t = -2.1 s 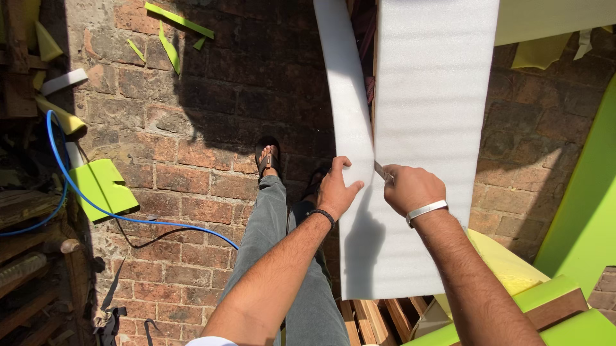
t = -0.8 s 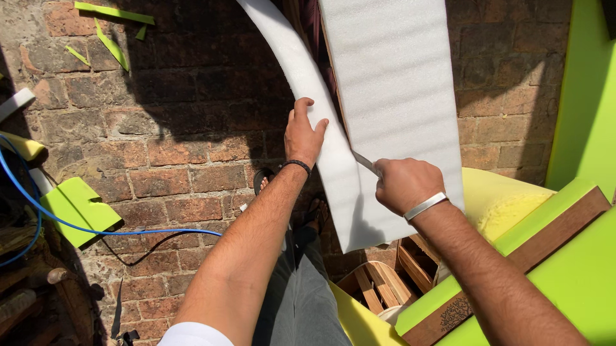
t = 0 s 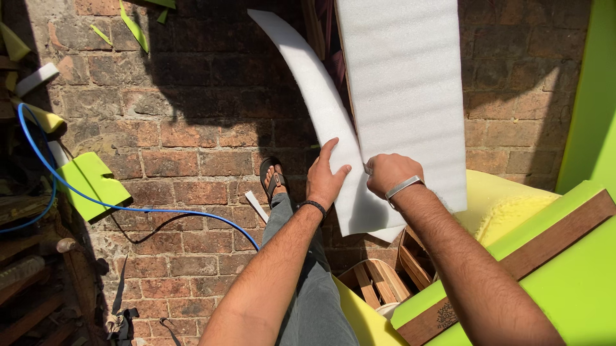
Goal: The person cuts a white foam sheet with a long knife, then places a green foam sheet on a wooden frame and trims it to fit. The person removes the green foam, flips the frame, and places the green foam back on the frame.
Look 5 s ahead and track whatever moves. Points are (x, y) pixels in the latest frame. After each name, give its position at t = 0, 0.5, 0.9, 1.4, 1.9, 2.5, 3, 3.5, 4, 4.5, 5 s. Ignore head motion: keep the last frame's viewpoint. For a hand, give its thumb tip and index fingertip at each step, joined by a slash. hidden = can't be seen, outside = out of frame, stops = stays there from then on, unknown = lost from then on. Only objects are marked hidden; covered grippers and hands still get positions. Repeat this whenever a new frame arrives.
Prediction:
long metal knife blade: (368, 169) hidden hidden hidden (428, 337) outside outside outside outside outside outside
long white foam strip: (321, 101) (328, 105) (300, 109) (275, 120) (292, 176) outside outside (540, 84) stops
left hand: (349, 167)/(335, 139) (349, 163)/(337, 133) (330, 175)/(315, 146) (311, 192)/(292, 164) (300, 282)/(294, 246) outside outside outside outside outside outside/(489, 318)
right hand: (376, 178)/(373, 172) (387, 203)/(381, 198) (376, 238)/(376, 230) (389, 269)/(389, 266) outside outside outside outside outside outside outside

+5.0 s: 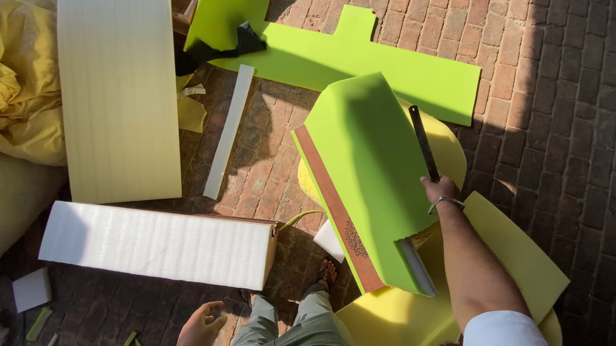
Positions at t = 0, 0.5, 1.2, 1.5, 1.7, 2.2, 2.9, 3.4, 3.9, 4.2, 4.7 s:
long metal knife blade: (424, 146) (414, 140) (375, 149) (357, 153) (351, 160) (569, 254) (541, 179) (453, 136) (415, 123) (395, 105) (261, 132)
green foam-covered wooden panel: (371, 178) (369, 165) (342, 167) (331, 164) (346, 173) (495, 247) (534, 212) (529, 215) stops
green foam-covered wooden panel: hidden hidden hidden (375, 142) (375, 142) (375, 142) (375, 142) (385, 154) (390, 150) (384, 141) (299, 149)
left hand: (228, 314)/(221, 305) (222, 328)/(213, 317) (230, 323)/(224, 310) (237, 310)/(233, 295) (249, 294)/(245, 278) (257, 271)/(252, 258) (283, 268)/(272, 253) (289, 273)/(277, 264) (300, 294)/(286, 288) (289, 306)/(278, 301) (239, 258)/(236, 251)
right hand: (421, 177)/(429, 178) (406, 170)/(420, 176) (377, 190)/(391, 184) (356, 198)/(378, 183) (359, 205)/(381, 196) (530, 289)/(535, 276) (523, 208)/(533, 223) (452, 164)/(470, 156) (429, 154)/(445, 144) (417, 136)/(430, 122) (301, 136)/(297, 113)

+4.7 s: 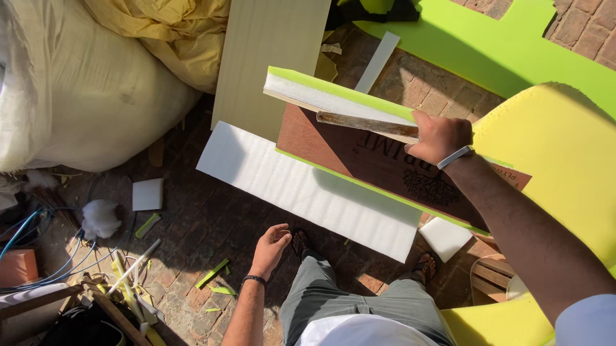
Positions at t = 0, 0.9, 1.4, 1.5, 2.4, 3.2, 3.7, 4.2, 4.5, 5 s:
long metal knife blade: (369, 124) (379, 221) (363, 214) (367, 214) (313, 184) (314, 177) (317, 174) (232, 89) (211, 86) (232, 69)
green foam-covered wooden panel: (380, 149) (269, 204) (264, 211) (266, 203) (259, 163) (256, 150) (238, 147) (207, 140) (197, 133) (173, 119)
left hand: (289, 235)/(286, 225) (175, 190)/(180, 193) (159, 184)/(176, 193) (156, 187)/(176, 191) (161, 164)/(168, 165) (176, 148)/(173, 147) (201, 148)/(188, 117) (201, 124)/(191, 108) (200, 122)/(191, 105) (174, 92)/(176, 85)
right hand: (410, 146)/(417, 121) (350, 230)/(350, 237) (330, 229)/(324, 240) (330, 235)/(326, 243) (285, 204)/(288, 211) (283, 203)/(289, 208) (303, 202)/(307, 204) (243, 90)/(246, 90) (216, 85)/(224, 82) (214, 89)/(220, 90)

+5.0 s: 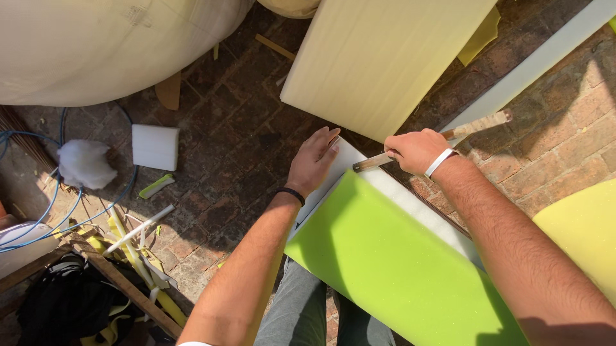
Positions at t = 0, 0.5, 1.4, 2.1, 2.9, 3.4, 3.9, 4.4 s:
long metal knife blade: (433, 140) (420, 118) (418, 123) (321, 168) (251, 183) (276, 195) (248, 173) (251, 174)
left hand: (339, 149)/(337, 132) (341, 154)/(349, 143) (340, 150)/(350, 139) (244, 167)/(244, 154) (201, 149)/(206, 143) (281, 183)/(287, 169) (319, 256)/(350, 266) (318, 260)/(348, 267)
right hand: (389, 153)/(392, 153) (373, 161)/(377, 160) (372, 167)/(376, 166) (342, 133)/(336, 133) (286, 201)/(284, 190) (286, 199)/(285, 190) (284, 199)/(283, 193) (279, 183)/(278, 179)

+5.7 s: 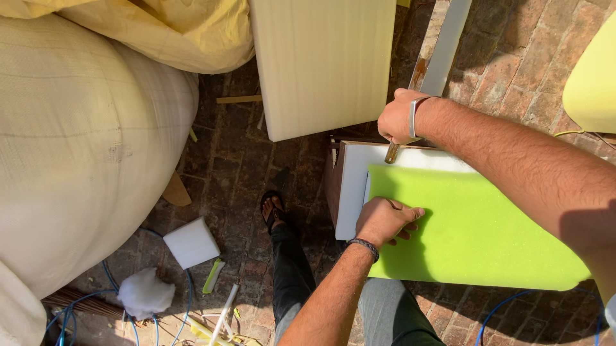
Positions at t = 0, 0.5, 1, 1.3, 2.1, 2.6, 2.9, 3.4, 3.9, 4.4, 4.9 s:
long metal knife blade: (418, 79) (401, 84) (400, 93) (402, 93) (401, 95) (400, 96) (443, 62) (333, 317) (255, 224) (359, 248) (454, 271)
left hand: (421, 214)/(411, 225) (423, 210)/(413, 224) (422, 212)/(410, 225) (422, 214)/(410, 228) (423, 217)/(411, 232) (424, 217)/(413, 231) (427, 214)/(416, 229) (402, 207)/(412, 232) (387, 193)/(397, 214) (385, 185)/(391, 201) (379, 172)/(366, 190)
right hand: (400, 141)/(402, 142) (394, 146)/(394, 145) (391, 149)/(391, 148) (394, 152)/(391, 148) (393, 147)/(392, 149) (394, 150)/(395, 151) (403, 116)/(403, 119) (349, 292)/(345, 292) (312, 245)/(308, 245) (314, 245)/(310, 242) (470, 254)/(465, 251)

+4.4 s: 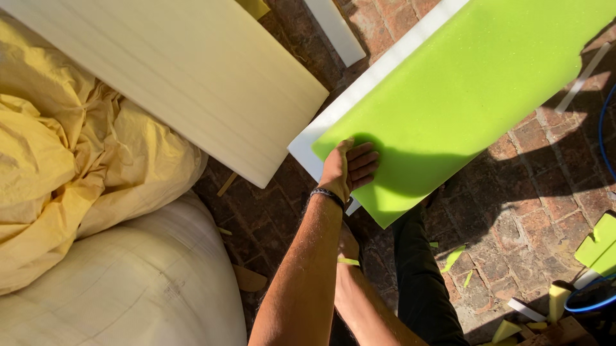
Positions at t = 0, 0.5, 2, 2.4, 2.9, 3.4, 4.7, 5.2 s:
long metal knife blade: (379, 204) (491, 159) (485, 62) (491, 61) (531, 52) (441, 53) hidden hidden
white foam sheet on wooden frame: (404, 50) (404, 50) (460, 13) (445, 37) (439, 33) stops
green foam-covered wooden panel: (452, 91) (452, 91) (455, 95) (446, 102) (466, 84) (423, 91) stops
left hand: (348, 138)/(371, 145) (341, 130)/(346, 152) (431, 36)/(414, 57) (432, 39)/(410, 53) (400, 71)/(371, 73) (379, 104)/(352, 102) (345, 120)/(322, 113) (344, 121)/(320, 115)
right hand: (336, 229)/(334, 228) (496, 131)/(490, 132) (478, 62)/(478, 66) (479, 57)/(479, 61) (491, 41)/(488, 44) (416, 44)/(427, 58) (276, 103)/(276, 112) (279, 108)/(277, 114)

